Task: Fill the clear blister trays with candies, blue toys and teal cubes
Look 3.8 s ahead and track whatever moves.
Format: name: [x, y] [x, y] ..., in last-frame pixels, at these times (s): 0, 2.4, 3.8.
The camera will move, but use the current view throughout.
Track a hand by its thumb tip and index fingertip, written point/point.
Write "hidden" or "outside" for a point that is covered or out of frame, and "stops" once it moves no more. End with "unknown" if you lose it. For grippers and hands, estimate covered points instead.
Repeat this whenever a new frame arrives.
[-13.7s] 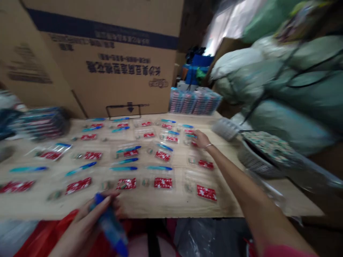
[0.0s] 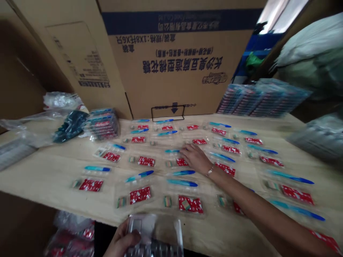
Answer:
filled blister tray with red candy and blue toy: [90, 181] [96, 181] [99, 123]
stack of empty clear blister trays: [156, 234] hidden [188, 237]
left hand: [139, 236]/[143, 224] [86, 182]/[81, 175] [167, 248]/[160, 247]

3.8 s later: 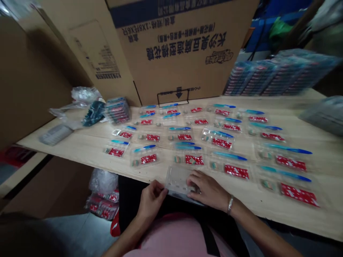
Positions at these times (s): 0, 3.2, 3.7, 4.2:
stack of empty clear blister trays: [181, 183] [172, 171] [147, 165] [125, 159]
right hand: [189, 194]/[190, 189] [174, 174]/[175, 177] unknown

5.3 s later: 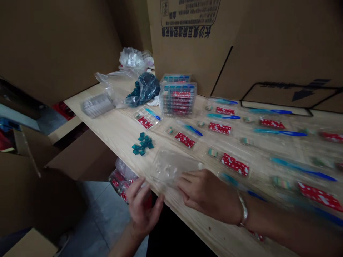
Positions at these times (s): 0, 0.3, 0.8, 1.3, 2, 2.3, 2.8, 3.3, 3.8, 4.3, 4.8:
stack of empty clear blister trays: [173, 171] [181, 174] stops
left hand: [161, 195]/[151, 185] [162, 203]/[153, 185] outside/[174, 207] outside unknown
right hand: [183, 192]/[183, 194] [179, 236]/[178, 244] outside/[195, 256] unknown

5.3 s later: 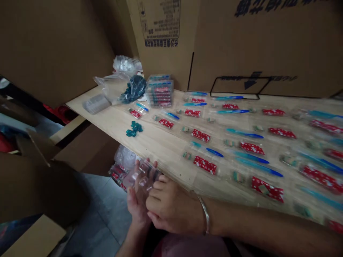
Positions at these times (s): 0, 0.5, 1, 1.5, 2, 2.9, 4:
stack of empty clear blister trays: [143, 181] [171, 187] [171, 187] [138, 198] [131, 192] [187, 215] [134, 214]
left hand: [126, 183]/[139, 162] [149, 194]/[177, 165] [155, 187]/[174, 169] [134, 185]/[132, 171] [116, 200]/[133, 173] [194, 228]/[180, 189] [115, 205]/[142, 174]
right hand: [148, 212]/[153, 207] [188, 225]/[184, 228] [184, 224]/[181, 226] [163, 175]/[160, 178] [134, 213]/[146, 206] outside [165, 187]/[157, 183]

